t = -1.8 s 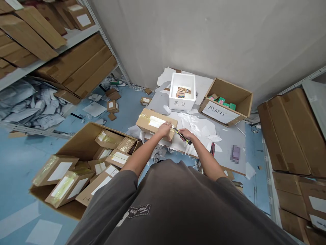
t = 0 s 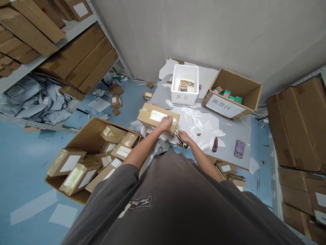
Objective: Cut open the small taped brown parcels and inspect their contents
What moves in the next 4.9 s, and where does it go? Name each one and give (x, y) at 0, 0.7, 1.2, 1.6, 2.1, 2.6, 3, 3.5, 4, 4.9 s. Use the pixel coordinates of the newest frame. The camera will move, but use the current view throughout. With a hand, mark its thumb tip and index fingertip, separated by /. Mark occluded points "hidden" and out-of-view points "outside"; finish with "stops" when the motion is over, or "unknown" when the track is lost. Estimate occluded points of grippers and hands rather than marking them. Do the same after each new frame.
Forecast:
yellow and black utility knife: (181, 140) (185, 135) (184, 127) (183, 126) (184, 125) (184, 124) (184, 124) (195, 135) (198, 134) (198, 134)
left hand: (172, 134)/(173, 117) (173, 125)/(174, 112) (173, 123)/(174, 115) (173, 122)/(174, 116) (173, 122)/(174, 117) (173, 122)/(173, 117) (173, 122)/(173, 117) (173, 122)/(173, 117) (176, 120)/(174, 115) (158, 117)/(152, 112)
right hand: (175, 129)/(176, 132) (183, 128)/(182, 133) (180, 127)/(181, 125) (180, 126)/(181, 125) (182, 126)/(182, 124) (180, 124)/(181, 123) (182, 125)/(182, 123) (198, 127)/(198, 132) (181, 127)/(184, 125) (167, 111)/(176, 105)

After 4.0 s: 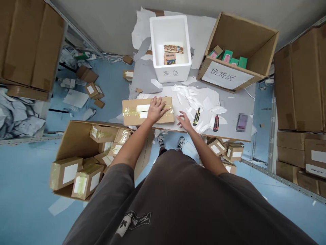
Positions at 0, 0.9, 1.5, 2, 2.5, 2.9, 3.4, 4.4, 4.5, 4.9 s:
taped brown cardboard parcel: (148, 111) (154, 105) (151, 104) (155, 105) (152, 106) (152, 105) (143, 103) (139, 105) stops
small green and white product box: hidden hidden hidden (148, 110) (148, 110) (151, 110) (135, 106) (182, 110) stops
left hand: (169, 109)/(166, 102) (147, 108)/(137, 104) (134, 112)/(134, 103) (144, 116)/(147, 119) (149, 131)/(148, 129) (149, 130)/(149, 129) (140, 128)/(141, 128) (176, 125)/(177, 115) (178, 123)/(176, 111) (181, 119)/(176, 106)
right hand: (177, 115)/(180, 111) (156, 98)/(165, 88) (153, 111)/(162, 102) (168, 111)/(172, 108) (168, 108)/(174, 101) (156, 114)/(151, 103) (146, 108)/(143, 94) (181, 113)/(184, 101) (181, 113)/(184, 101) (182, 116)/(186, 105)

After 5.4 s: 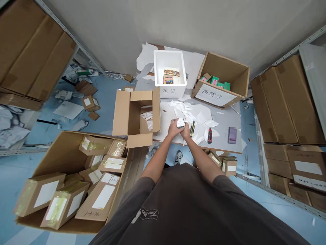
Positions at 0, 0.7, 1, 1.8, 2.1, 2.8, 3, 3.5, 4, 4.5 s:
small green and white product box: (180, 124) (180, 126) (180, 127) (180, 127) (178, 125) (177, 126) (178, 126) (179, 128) (177, 128) (180, 137)
light blue bottle: hidden hidden hidden hidden (177, 126) (177, 125) (179, 125) (179, 126) (182, 120) (187, 117)
left hand: (182, 128)/(178, 118) (177, 129)/(180, 123) (177, 129)/(180, 124) (178, 128)/(179, 127) (173, 126)/(177, 120) (178, 131)/(179, 121) (179, 130)/(181, 120) (179, 133)/(180, 124) (180, 133)/(177, 122) (188, 130)/(181, 112)
right hand: (179, 128)/(182, 123) (177, 130)/(179, 121) (177, 130)/(179, 122) (177, 131)/(179, 122) (178, 131)/(179, 121) (176, 131)/(179, 126) (180, 129)/(181, 125) (180, 132)/(181, 126) (187, 119)/(189, 112) (189, 107)/(197, 101)

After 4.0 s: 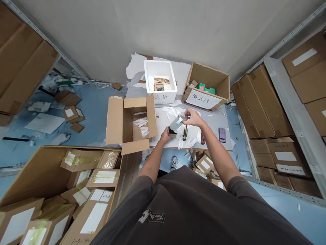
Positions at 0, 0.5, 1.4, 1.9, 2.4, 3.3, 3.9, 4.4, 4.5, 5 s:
small green and white product box: (172, 132) (177, 140) (177, 140) (177, 140) (177, 140) (177, 140) (177, 140) (173, 135) stops
light blue bottle: (177, 123) (181, 120) (188, 116) (187, 117) (186, 118) (184, 119) (175, 128) (172, 129) stops
left hand: (175, 137)/(171, 127) (183, 132)/(175, 116) (190, 133)/(182, 111) (191, 134)/(181, 111) (190, 135)/(180, 112) (188, 138)/(178, 115) (175, 126)/(180, 115) (171, 129)/(175, 120) stops
right hand: (181, 122)/(183, 116) (183, 110)/(189, 105) (189, 127)/(189, 108) (186, 128)/(190, 109) (184, 130)/(187, 112) (183, 130)/(186, 113) (176, 140)/(176, 124) (170, 140)/(170, 130) (171, 139)/(170, 131) (175, 137)/(176, 132)

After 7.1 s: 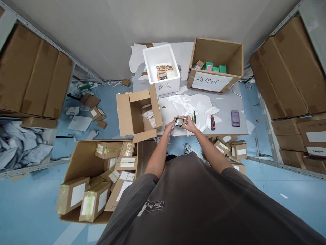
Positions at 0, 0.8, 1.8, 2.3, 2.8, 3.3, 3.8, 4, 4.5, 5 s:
small green and white product box: (179, 122) (179, 122) (179, 122) (179, 123) (178, 124) (177, 126) (179, 127) (178, 128) (183, 120) (213, 83)
left hand: (176, 121)/(175, 122) (177, 125)/(174, 121) (174, 122)/(174, 114) (174, 126)/(177, 122) (178, 128)/(176, 122) (178, 128)/(177, 122) (178, 131)/(176, 123) (178, 131)/(172, 122) (180, 119)/(178, 114) (215, 79)/(208, 73)
right hand: (181, 127)/(183, 118) (180, 126)/(181, 120) (180, 126)/(181, 121) (181, 125)/(180, 121) (179, 127)/(180, 121) (178, 122)/(178, 120) (179, 130)/(179, 121) (179, 130)/(179, 120) (183, 123)/(183, 115) (219, 85)/(219, 78)

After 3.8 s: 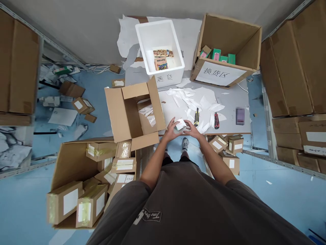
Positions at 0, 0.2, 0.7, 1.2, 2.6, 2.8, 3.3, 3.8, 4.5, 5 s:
taped brown cardboard parcel: (137, 116) (137, 116) (137, 116) (137, 116) (144, 118) (146, 114) (154, 116) (257, 128) (285, 194) hidden
small green and white product box: (180, 125) (179, 126) (185, 117) (220, 77) (213, 50) stops
left hand: (182, 133)/(179, 123) (180, 131)/(174, 121) (184, 120)/(181, 113) (231, 74)/(221, 65) (141, 143)/(141, 133) (143, 143)/(143, 138) (148, 149)/(149, 149) (236, 164)/(230, 161) (278, 190)/(286, 188) (222, 159)/(222, 152)
right hand: (183, 132)/(183, 121) (182, 131)/(181, 119) (188, 125)/(187, 115) (233, 83)/(233, 72) (149, 135)/(145, 120) (158, 139)/(153, 128) (168, 141)/(167, 129) (245, 161)/(252, 152) (286, 200)/(305, 200) (270, 160)/(283, 149)

